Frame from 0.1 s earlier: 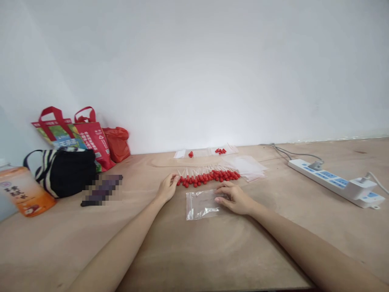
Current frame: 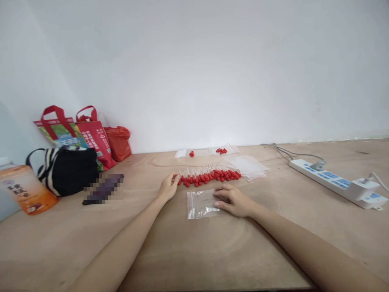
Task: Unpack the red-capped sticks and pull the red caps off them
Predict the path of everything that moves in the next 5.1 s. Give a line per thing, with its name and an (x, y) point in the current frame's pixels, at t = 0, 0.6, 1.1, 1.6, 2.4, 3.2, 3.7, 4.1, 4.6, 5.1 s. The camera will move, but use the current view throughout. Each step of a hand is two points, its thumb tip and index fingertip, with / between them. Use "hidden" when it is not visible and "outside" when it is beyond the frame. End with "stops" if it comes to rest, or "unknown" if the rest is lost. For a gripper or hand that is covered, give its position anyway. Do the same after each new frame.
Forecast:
clear zip bag: (204, 204) (204, 204) (201, 210) (160, 179) stops
red cap: hidden (179, 183) (179, 183) (179, 183) hidden (178, 169) (198, 191) (196, 190) (199, 192) (200, 193)
clear stick: hidden hidden hidden hidden hidden (180, 161) (206, 191) (204, 189) (207, 191) (208, 193)
left hand: (179, 176)/(180, 177) (201, 203)/(205, 196) (193, 197)/(194, 197) (153, 183)/(154, 177) (183, 176)/(179, 177) (177, 173)/(172, 171) (193, 196)/(195, 197) (196, 196)/(201, 192) (200, 194)/(204, 193) (200, 194)/(199, 200)
right hand: (216, 205)/(212, 196) (216, 209)/(211, 194) (215, 210)/(208, 191) (215, 208)/(210, 195) (215, 208)/(210, 196) (216, 207)/(210, 192) (209, 197)/(204, 187) (208, 193)/(202, 192) (209, 194)/(206, 194) (212, 195)/(212, 199)

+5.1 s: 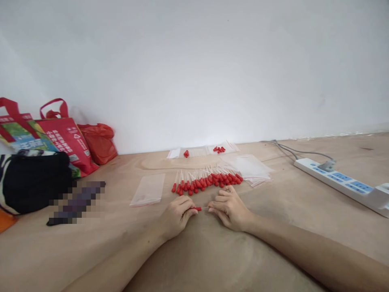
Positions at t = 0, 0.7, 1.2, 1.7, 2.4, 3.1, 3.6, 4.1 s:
red cap: (197, 209) (192, 204) (171, 190) (172, 192) (172, 196) stops
clear stick: (206, 208) (206, 201) (208, 200) (209, 204) (211, 212) stops
red cap: hidden hidden hidden hidden hidden (200, 211) (192, 208) (165, 191)
clear stick: hidden hidden hidden hidden hidden (208, 212) (208, 211) (220, 198)
left hand: (196, 209)/(196, 215) (190, 206)/(193, 207) (172, 192)/(170, 191) (170, 194)/(167, 193) (175, 177)/(175, 178) (199, 211)/(199, 211) (190, 208)/(191, 214) (166, 193)/(166, 186)
right hand: (211, 209)/(211, 213) (217, 202)/(213, 204) (212, 202)/(210, 202) (204, 210)/(206, 196) (216, 194)/(217, 180) (211, 210)/(209, 209) (219, 207)/(220, 211) (225, 196)/(219, 194)

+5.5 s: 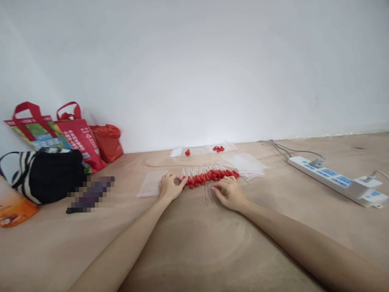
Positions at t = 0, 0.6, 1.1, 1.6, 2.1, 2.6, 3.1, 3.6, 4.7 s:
red cap: hidden (194, 192) (197, 198) (199, 203) (194, 200) (168, 182) (167, 187) (170, 187) (170, 187)
clear stick: hidden (206, 182) (206, 197) (205, 202) (206, 201) (216, 189) hidden hidden (210, 194)
left hand: (187, 179)/(182, 183) (189, 194)/(189, 194) (197, 200)/(200, 193) (197, 203)/(201, 203) (189, 197)/(193, 199) (169, 184)/(168, 177) (173, 184)/(171, 182) (201, 179)/(203, 173) (198, 204)/(201, 204)
right hand: (214, 189)/(214, 192) (214, 193)/(212, 175) (209, 198)/(208, 198) (210, 202)/(209, 204) (215, 199)/(215, 202) (221, 190)/(216, 186) (208, 198)/(209, 189) (214, 192)/(214, 192) (210, 202)/(208, 199)

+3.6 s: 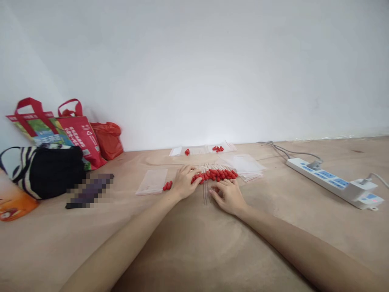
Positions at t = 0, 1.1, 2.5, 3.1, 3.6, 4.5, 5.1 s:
red cap: hidden (199, 200) (197, 203) (184, 189) (166, 180) (170, 181) (170, 181)
clear stick: hidden (206, 199) (205, 203) (213, 189) (212, 188) (210, 193) (210, 193)
left hand: (200, 177)/(202, 172) (195, 202)/(198, 201) (195, 202)/(197, 206) (181, 190)/(185, 189) (171, 180)/(171, 176) (202, 180)/(199, 176) (192, 197)/(201, 191)
right hand: (212, 190)/(212, 191) (208, 200)/(206, 197) (209, 204)/(211, 206) (218, 188)/(214, 187) (212, 190)/(211, 189) (216, 185)/(216, 185) (209, 197)/(205, 181)

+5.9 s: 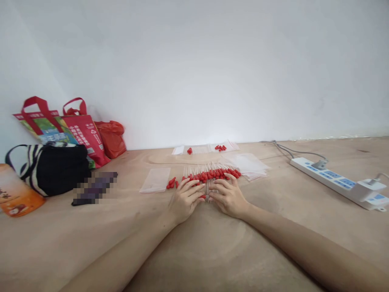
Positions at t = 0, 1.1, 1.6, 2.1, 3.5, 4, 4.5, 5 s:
red cap: (203, 196) (170, 177) (172, 181) hidden hidden hidden hidden hidden
clear stick: (208, 196) (217, 189) (214, 189) hidden hidden hidden hidden (214, 192)
red cap: hidden hidden hidden hidden (202, 193) (203, 196) (202, 198) (175, 176)
clear stick: hidden hidden hidden hidden (210, 192) (208, 196) (208, 198) (214, 184)
left hand: (203, 199)/(206, 196) (172, 178)/(170, 172) (181, 181)/(176, 181) (185, 181)/(182, 181) (196, 193)/(199, 193) (202, 198)/(205, 196) (198, 197)/(203, 201) (175, 180)/(178, 173)
right hand: (210, 198)/(208, 197) (224, 185)/(219, 183) (218, 189)/(212, 185) (217, 188)/(215, 187) (211, 193)/(208, 188) (214, 195)/(207, 196) (216, 195)/(211, 198) (220, 185)/(214, 181)

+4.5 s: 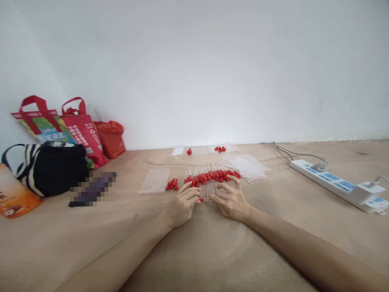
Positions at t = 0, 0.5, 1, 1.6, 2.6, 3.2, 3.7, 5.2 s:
red cap: (201, 200) (174, 177) (172, 181) hidden hidden hidden hidden hidden
clear stick: (207, 200) (214, 185) hidden hidden hidden hidden hidden hidden
red cap: hidden hidden hidden hidden (199, 193) (202, 199) (202, 200) (178, 184)
left hand: (197, 199)/(203, 203) (174, 181)/(177, 174) (181, 183)/(177, 180) (185, 185)/(183, 184) (198, 199)/(201, 191) (201, 198)/(203, 199) (199, 199)/(203, 202) (183, 184)/(182, 182)
right hand: (216, 197)/(210, 200) (220, 187)/(214, 183) (214, 189)/(212, 188) (214, 187)/(213, 185) (212, 194)/(210, 193) (210, 200)/(210, 200) (211, 200)/(212, 200) (217, 187)/(214, 188)

